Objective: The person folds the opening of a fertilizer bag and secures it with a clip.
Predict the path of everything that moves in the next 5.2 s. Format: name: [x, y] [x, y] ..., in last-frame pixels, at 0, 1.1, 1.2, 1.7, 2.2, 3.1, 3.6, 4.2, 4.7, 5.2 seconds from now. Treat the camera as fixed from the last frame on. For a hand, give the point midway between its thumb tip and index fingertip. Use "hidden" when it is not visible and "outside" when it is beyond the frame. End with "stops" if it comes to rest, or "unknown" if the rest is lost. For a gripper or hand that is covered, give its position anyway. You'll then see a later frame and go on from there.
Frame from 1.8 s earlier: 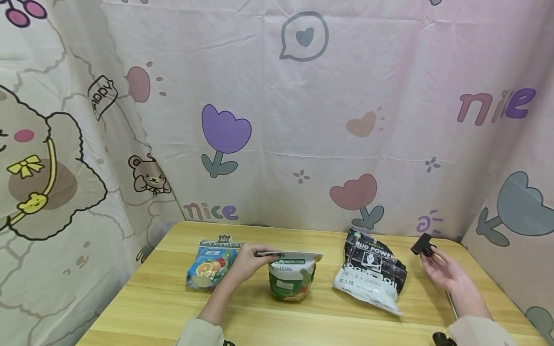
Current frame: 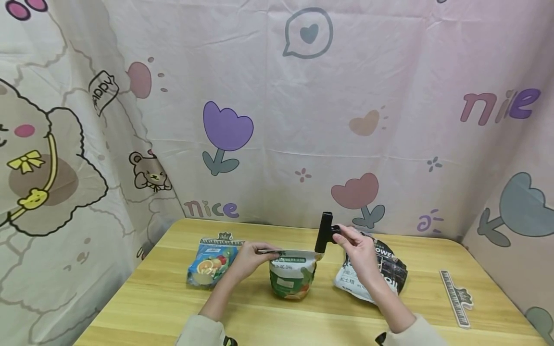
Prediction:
black bag clip: [325, 232] [305, 241] [304, 240] [293, 241] [287, 244] [282, 250] [281, 250] [281, 250] [289, 249] [293, 250]
left hand: [274, 255] [273, 255] [273, 255] [273, 255] [273, 255] [273, 256] [272, 256] [273, 256] [273, 255] [273, 269]
right hand: [332, 232] [310, 240] [308, 240] [296, 241] [290, 247] [286, 252] [286, 251] [283, 251] [283, 237] [316, 251]

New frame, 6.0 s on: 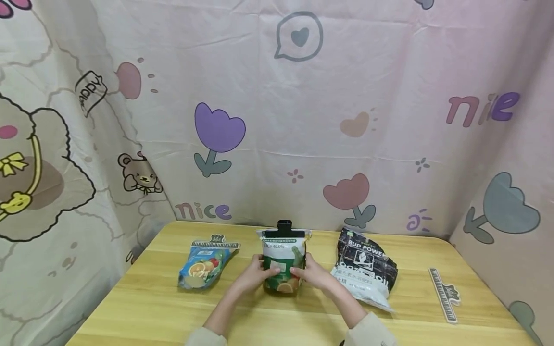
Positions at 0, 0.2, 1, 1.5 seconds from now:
black bag clip: [285, 231] [287, 227] [280, 246] [281, 245]
green fertilizer bag: [284, 262] [285, 257] [279, 272] [278, 272]
right hand: [290, 264] [286, 268] [275, 277] [275, 275]

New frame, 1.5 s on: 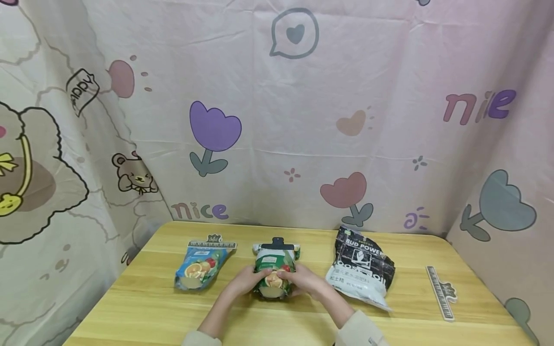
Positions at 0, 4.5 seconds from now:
left hand: [260, 273] [348, 259]
right hand: [272, 275] [402, 261]

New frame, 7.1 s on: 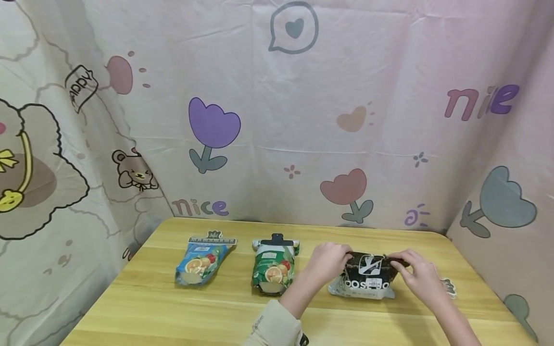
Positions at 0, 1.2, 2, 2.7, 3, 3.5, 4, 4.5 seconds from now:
left hand: [350, 259] [362, 256] [355, 255] [346, 254] [346, 255] [342, 255] [352, 263] [353, 264]
right hand: [389, 264] [367, 260] [373, 258] [388, 261] [391, 261] [397, 262] [379, 264] [375, 266]

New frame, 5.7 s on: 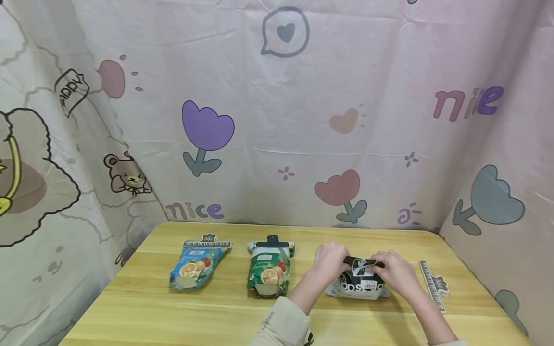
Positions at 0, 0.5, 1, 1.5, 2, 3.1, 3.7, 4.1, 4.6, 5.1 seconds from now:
long white patterned clip: [435, 285] [435, 285] [435, 285] [435, 285] [435, 285] [435, 285] [435, 285] [435, 285] [426, 259] [423, 249]
left hand: [345, 269] [346, 270] [345, 270] [352, 263] [352, 260] [341, 260] [336, 260] stops
right hand: [364, 272] [364, 272] [363, 271] [362, 264] [358, 262] [380, 263] [389, 264] unknown

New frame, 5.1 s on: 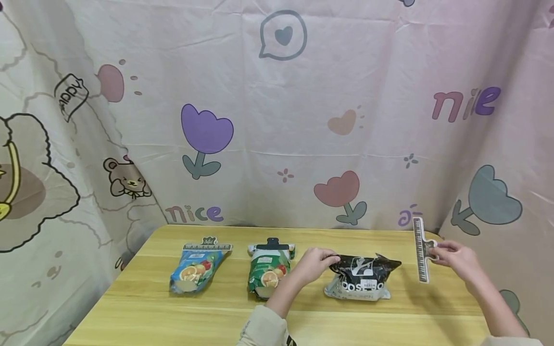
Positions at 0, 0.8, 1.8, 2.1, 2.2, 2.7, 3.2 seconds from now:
long white patterned clip: [423, 250] [398, 241] [361, 253] [357, 256] [357, 259] [362, 258] [365, 258]
right hand: [429, 248] [405, 247] [372, 256] [367, 258] [365, 260] [369, 258] [379, 271]

